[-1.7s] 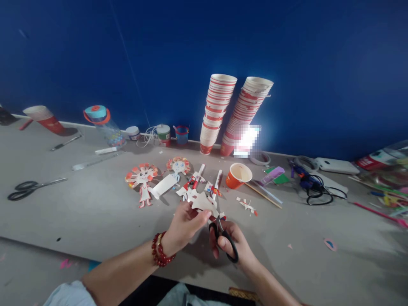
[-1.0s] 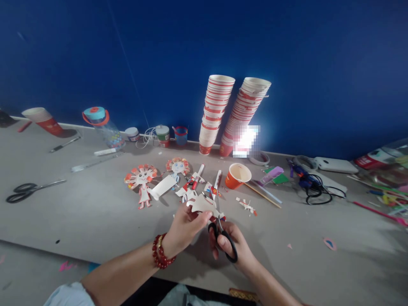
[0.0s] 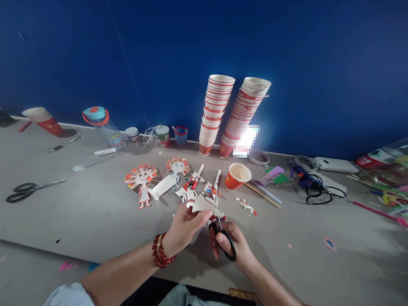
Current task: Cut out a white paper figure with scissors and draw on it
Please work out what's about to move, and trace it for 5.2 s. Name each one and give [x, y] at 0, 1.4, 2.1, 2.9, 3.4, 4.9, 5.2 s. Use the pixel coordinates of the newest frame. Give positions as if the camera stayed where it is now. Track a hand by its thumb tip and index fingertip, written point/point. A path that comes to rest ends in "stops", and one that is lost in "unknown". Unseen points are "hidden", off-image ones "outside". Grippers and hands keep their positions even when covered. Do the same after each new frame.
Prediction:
large black-handled scissors: [219, 229] [219, 226] [218, 225] [218, 225] [218, 224] [230, 218] [233, 211]
white paper figure cutout: [202, 206] [202, 206] [201, 204] [201, 204] [201, 204] [206, 208] [205, 214]
right hand: [217, 236]/[215, 244] [216, 233]/[214, 243] [214, 235]/[214, 244] [213, 235]/[216, 245] [214, 236]/[217, 245] [214, 222]/[216, 217] [217, 217]/[221, 216]

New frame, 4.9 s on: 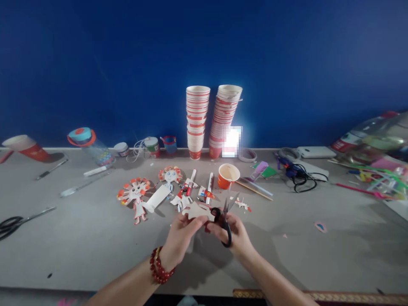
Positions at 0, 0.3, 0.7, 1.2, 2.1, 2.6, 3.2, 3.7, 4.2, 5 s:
large black-handled scissors: [224, 218] [225, 211] [225, 205] [230, 203] [225, 207] [224, 207] [224, 206] [224, 206] [225, 207] [221, 209]
white paper figure cutout: [200, 212] [199, 218] [208, 224] [214, 226] [212, 233] [213, 235] [213, 234] [211, 225] [211, 227] [202, 218]
left hand: [206, 215]/[208, 211] [208, 220]/[209, 212] [204, 217]/[201, 224] unknown
right hand: [208, 225]/[211, 220] [210, 220]/[216, 217] [215, 216]/[219, 215] [219, 213]/[223, 214] [216, 218]/[220, 218] [215, 220]/[220, 219] [216, 220]/[220, 219] [216, 222]/[219, 220] [216, 220]/[220, 219] [217, 216]/[215, 224]

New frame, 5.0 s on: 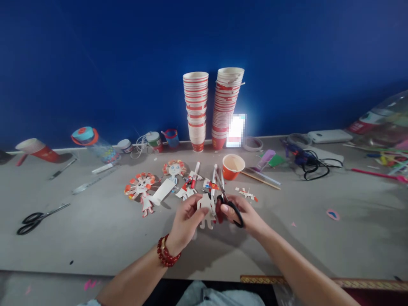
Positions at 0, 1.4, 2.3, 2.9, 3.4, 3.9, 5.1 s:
large black-handled scissors: [225, 201] [212, 223] [212, 226] [228, 216] [224, 204] [227, 204] [227, 204]
white paper figure cutout: [207, 210] [201, 205] [200, 204] [199, 200] [206, 205] stops
left hand: [209, 206]/[209, 205] [202, 203]/[201, 208] [204, 203]/[201, 208] [199, 199]/[199, 194] [193, 196]/[200, 198] [200, 201]/[200, 206] [201, 200]/[202, 206]
right hand: [220, 207]/[220, 215] [209, 230]/[211, 240] [209, 232]/[210, 241] [217, 225]/[219, 223] [208, 210]/[215, 213] [211, 211]/[218, 214] [211, 213]/[218, 215]

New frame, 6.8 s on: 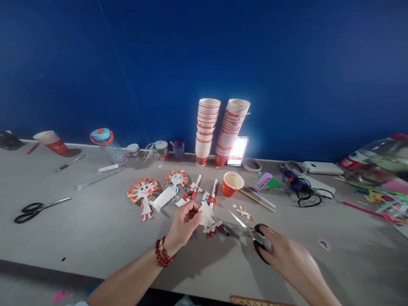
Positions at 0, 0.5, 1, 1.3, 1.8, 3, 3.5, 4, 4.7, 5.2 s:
white paper figure cutout: [207, 216] [207, 216] [212, 221] [211, 223] [216, 225] [219, 233] [206, 237] [206, 239] [206, 244] [207, 248]
white paper strip with round end: [165, 198] [165, 198] [165, 198] [165, 198] [167, 193] [194, 233] [201, 231] [201, 223] [200, 217] [198, 220]
left hand: [204, 211]/[199, 217] [205, 210]/[200, 216] [211, 217]/[206, 221] [202, 211]/[202, 210] [166, 203]/[168, 192] [194, 227]/[196, 232] [201, 225]/[204, 230] [197, 222]/[200, 222] [202, 219]/[202, 213] [208, 228]/[208, 234]

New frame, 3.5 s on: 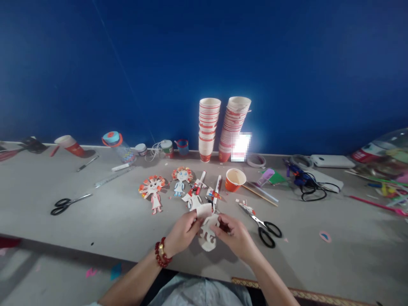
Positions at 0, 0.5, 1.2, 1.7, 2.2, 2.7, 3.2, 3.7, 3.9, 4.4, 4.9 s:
white paper figure cutout: [210, 228] [210, 229] [210, 234] [211, 237] [211, 244] [214, 248] [215, 246] [216, 242] [216, 241] [215, 226] [215, 230]
white paper strip with round end: [205, 223] [205, 215] [204, 210] [202, 213] [203, 213] [206, 215] [206, 218] [208, 219] [208, 222] [210, 238] [216, 244]
left hand: [205, 217]/[208, 222] [202, 215]/[205, 215] [206, 212]/[206, 207] [212, 220]/[212, 226] [214, 222]/[214, 227] [215, 223]/[216, 227] [207, 211]/[209, 227] [202, 206]/[201, 219] [205, 209]/[198, 222] [209, 216]/[208, 229] [209, 220]/[213, 228]
right hand: [213, 225]/[216, 231] [212, 228]/[217, 241] [211, 233]/[217, 248] [213, 234]/[220, 250] [215, 242]/[212, 241] [219, 246]/[219, 243] [220, 247]/[223, 244] [217, 241]/[221, 254] [219, 239]/[219, 251] [215, 226]/[225, 237] [209, 226]/[218, 231]

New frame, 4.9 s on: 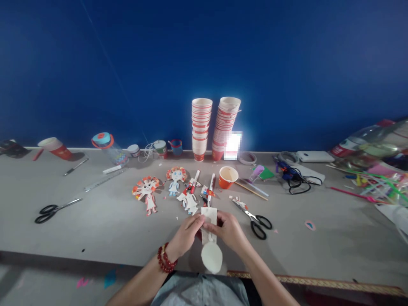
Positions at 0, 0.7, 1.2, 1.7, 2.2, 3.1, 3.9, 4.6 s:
white paper figure cutout: [209, 226] [209, 226] [209, 226] [209, 225] [210, 232] [189, 225] stops
white paper strip with round end: [210, 240] [210, 240] [210, 239] [209, 238] [208, 243] [189, 237] stops
left hand: [203, 217]/[207, 225] [207, 218]/[211, 225] [209, 225]/[213, 223] [209, 225]/[214, 220] [207, 237]/[211, 224] [185, 230]/[192, 216] [186, 233]/[193, 225] [187, 234]/[193, 225]
right hand: [203, 223]/[212, 227] [212, 213]/[215, 226] [211, 213]/[214, 225] [214, 209]/[216, 224] [216, 225]/[219, 230] [214, 206]/[215, 211] [194, 183]/[198, 181] unknown

